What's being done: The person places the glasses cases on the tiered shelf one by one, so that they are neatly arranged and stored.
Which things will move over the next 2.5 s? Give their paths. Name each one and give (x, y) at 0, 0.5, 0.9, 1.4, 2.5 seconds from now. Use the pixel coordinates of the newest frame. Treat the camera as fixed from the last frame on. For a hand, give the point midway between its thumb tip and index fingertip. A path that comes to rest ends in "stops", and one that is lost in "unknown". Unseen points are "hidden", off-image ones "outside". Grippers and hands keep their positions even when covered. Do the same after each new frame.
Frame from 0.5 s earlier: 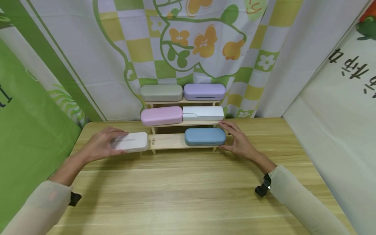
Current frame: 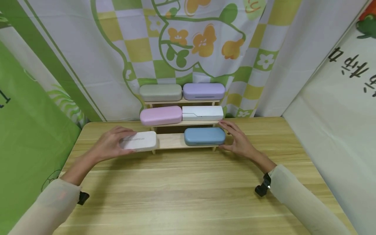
white rounded glasses case: (139, 141) (150, 141) (155, 141) (163, 139) (168, 137)
left hand: (139, 142) (150, 142) (155, 142) (162, 140) (168, 139)

